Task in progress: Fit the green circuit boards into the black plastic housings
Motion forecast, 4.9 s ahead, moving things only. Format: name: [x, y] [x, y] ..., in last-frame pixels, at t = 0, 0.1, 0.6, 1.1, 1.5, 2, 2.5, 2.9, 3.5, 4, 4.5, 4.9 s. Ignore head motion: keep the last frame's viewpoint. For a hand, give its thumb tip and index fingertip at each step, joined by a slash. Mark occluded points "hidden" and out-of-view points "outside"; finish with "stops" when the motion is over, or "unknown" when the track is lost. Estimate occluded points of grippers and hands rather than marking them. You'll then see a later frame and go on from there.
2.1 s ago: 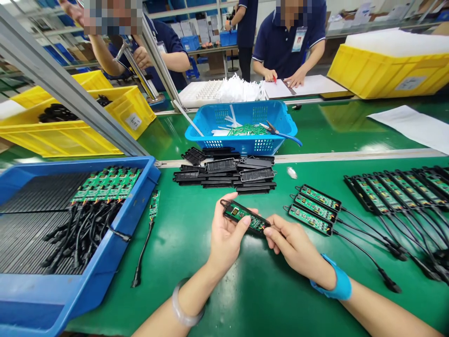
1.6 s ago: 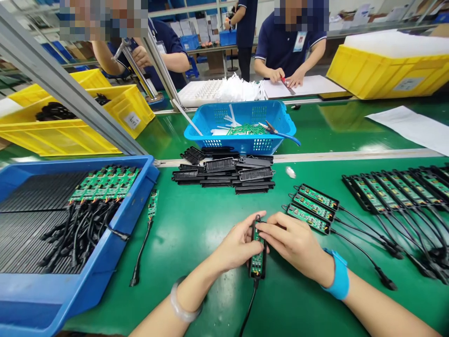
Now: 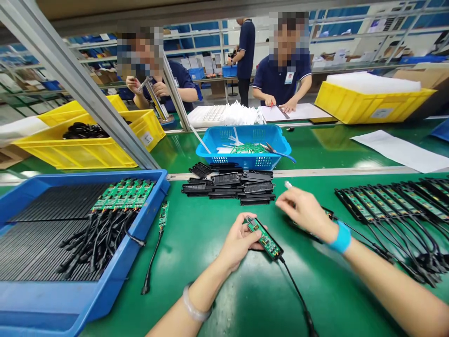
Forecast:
green circuit board in black housing with cable: [265, 240] [262, 235] [273, 240] [299, 236] [298, 238] [317, 233] hidden hidden hidden hidden hidden hidden
bunch of three housed circuit boards with cables: [324, 214] [324, 214] [324, 214] [324, 214] [314, 218] [349, 221] [432, 200] [414, 204] [410, 202] hidden hidden hidden
narrow green circuit board with black cable: [163, 215] [163, 215] [163, 215] [163, 215] [163, 215] [163, 215] [163, 215] [163, 215] [163, 215] [163, 215] [241, 220] [256, 216]
left hand: [267, 231]/[256, 220] [262, 225]/[255, 220] [266, 226]/[266, 220] [261, 221]/[258, 210] [262, 223]/[259, 212] [265, 225]/[262, 215] [269, 229]/[264, 219] [271, 230]/[265, 220] [270, 231]/[265, 221] [211, 216]/[213, 206] [221, 237]/[227, 221] [216, 195]/[224, 195]
right hand: [278, 203]/[280, 207] [268, 240]/[265, 223] [287, 256]/[273, 234] [314, 244]/[305, 232] [310, 236]/[311, 215] [331, 232]/[336, 210] [412, 199]/[434, 188] [396, 207]/[413, 194] [399, 201]/[415, 203] [279, 224]/[272, 215] [259, 246]/[241, 232] [269, 224]/[269, 233]

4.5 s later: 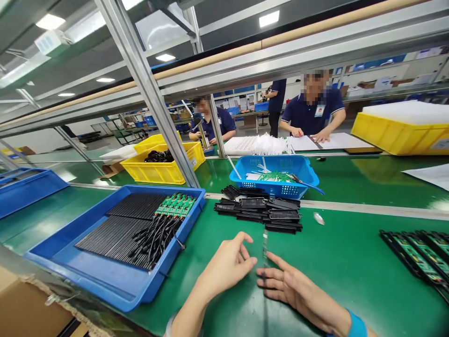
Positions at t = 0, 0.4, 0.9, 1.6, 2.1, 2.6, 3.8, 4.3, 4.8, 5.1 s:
narrow green circuit board with black cable: [265, 245] [281, 244] [279, 247] [280, 251] [280, 253] [281, 254] [274, 255] [283, 280] [288, 295] [285, 293]
black plastic housing: hidden [250, 219] [274, 251] [277, 247] [276, 251] [277, 254] [273, 250] [283, 273] [287, 287] [285, 286]
left hand: [246, 254]/[253, 241] [243, 215]/[250, 217] [277, 247]/[273, 231] [274, 239]/[263, 224] [281, 244]/[266, 227] [279, 243]/[266, 230] [277, 246]/[266, 228] [288, 269]/[286, 241] [294, 285]/[296, 255] [295, 283]/[299, 258]
right hand: [281, 270]/[264, 255] [292, 251]/[293, 262] [291, 261]/[285, 254] [293, 261]/[288, 249] [289, 262]/[284, 245] [283, 268]/[280, 250] [285, 265]/[292, 273] [293, 263]/[286, 260] [295, 267]/[287, 267] [293, 267]/[287, 268]

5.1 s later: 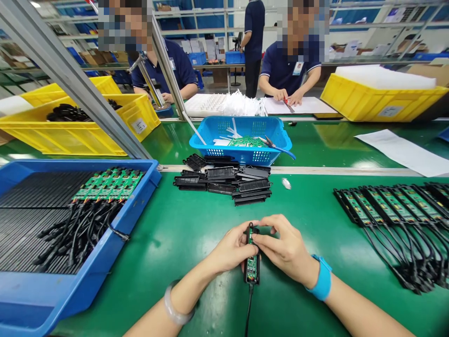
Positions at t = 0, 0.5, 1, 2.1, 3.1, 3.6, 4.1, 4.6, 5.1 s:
narrow green circuit board with black cable: [251, 256] [250, 238] [252, 234] hidden hidden hidden hidden hidden hidden
black plastic housing: [252, 257] [251, 239] [253, 235] hidden hidden hidden hidden hidden hidden
panel of green circuit boards with cables: [104, 190] [104, 190] [104, 190] [104, 190] [90, 128] [248, 214] [269, 255] [270, 259] [266, 266]
left hand: [262, 253]/[266, 226] [255, 232]/[248, 218] [246, 217]/[245, 219] [234, 204]/[233, 189] [64, 127]/[65, 128] [269, 241]/[254, 222] [265, 249]/[267, 239] [266, 249]/[266, 234] [272, 257]/[276, 240]
right hand: [261, 237]/[254, 240] [284, 190]/[283, 195] [255, 245]/[251, 223] unknown

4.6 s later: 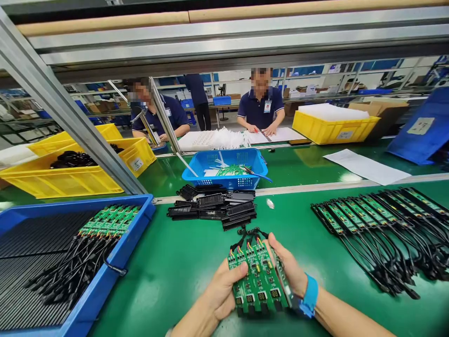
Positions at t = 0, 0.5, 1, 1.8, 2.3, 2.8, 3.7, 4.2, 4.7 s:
panel of green circuit boards with cables: [258, 278] [256, 286] [259, 293] [262, 290] [261, 288] [286, 314] [166, 237] stops
panel of green circuit boards with cables: [110, 221] [110, 221] [110, 221] [110, 221] [110, 221] [110, 221] [107, 227] [114, 222] [86, 210]
left hand: [249, 265]/[252, 253] [254, 271]/[260, 257] [260, 279]/[262, 279] [253, 271]/[255, 299] [246, 265]/[254, 296] [243, 291]/[260, 253] [121, 241]/[113, 235] [105, 235]/[95, 231] [71, 213]/[63, 213]
right hand: [267, 234]/[269, 267] [257, 250]/[266, 272] [252, 267]/[264, 276] [254, 258]/[256, 268] [261, 257]/[259, 269] [266, 308]/[261, 311] [249, 293]/[240, 284] [248, 296]/[241, 292] [249, 296]/[243, 294]

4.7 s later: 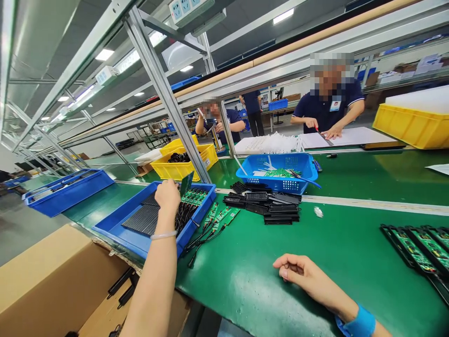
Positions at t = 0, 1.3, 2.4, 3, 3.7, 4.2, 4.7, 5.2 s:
panel of green circuit boards with cables: [185, 185] [289, 246] [290, 252] [287, 250] [288, 259] [286, 257] [286, 258] [288, 264]
left hand: [181, 185]/[178, 185] [279, 242]/[282, 239] [289, 251]/[285, 242] [286, 251]/[295, 249] [291, 256]/[300, 259] [295, 260]/[293, 272] [281, 241]/[293, 266] [282, 246]/[295, 269]
right hand: [278, 270]/[274, 271] [305, 230]/[303, 242] [298, 238]/[302, 254] [304, 233]/[303, 256] [293, 240]/[288, 249] [287, 246]/[286, 249] [290, 240]/[287, 245] [292, 242]/[288, 248]

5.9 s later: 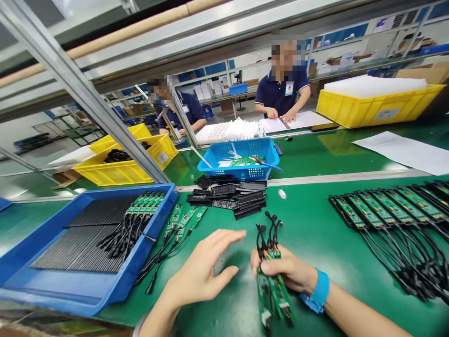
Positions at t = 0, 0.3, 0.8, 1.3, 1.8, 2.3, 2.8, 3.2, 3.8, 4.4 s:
panel of green circuit boards with cables: [273, 288] [273, 303] [180, 224] [182, 220] stops
narrow green circuit board with black cable: hidden hidden hidden [175, 219] [126, 202] [277, 225] [259, 230] [254, 229] [249, 229] [248, 229]
black plastic housing: hidden hidden hidden hidden hidden [245, 208] [247, 235] [248, 238] [248, 232] [247, 232]
left hand: [244, 270]/[252, 245] [248, 283]/[270, 271] [166, 241]/[171, 232] [190, 236]/[187, 236] [127, 216]/[126, 211] [241, 217]/[244, 211] [253, 244]/[252, 224] [243, 224]/[243, 222] [245, 229]/[238, 215] [247, 229]/[238, 213]
right hand: [261, 272]/[253, 276] outside/[258, 333] [251, 255]/[246, 249] [251, 259]/[247, 257] [249, 255]/[243, 260] [268, 230]/[263, 224] [259, 246]/[254, 228] [260, 242]/[258, 225] stops

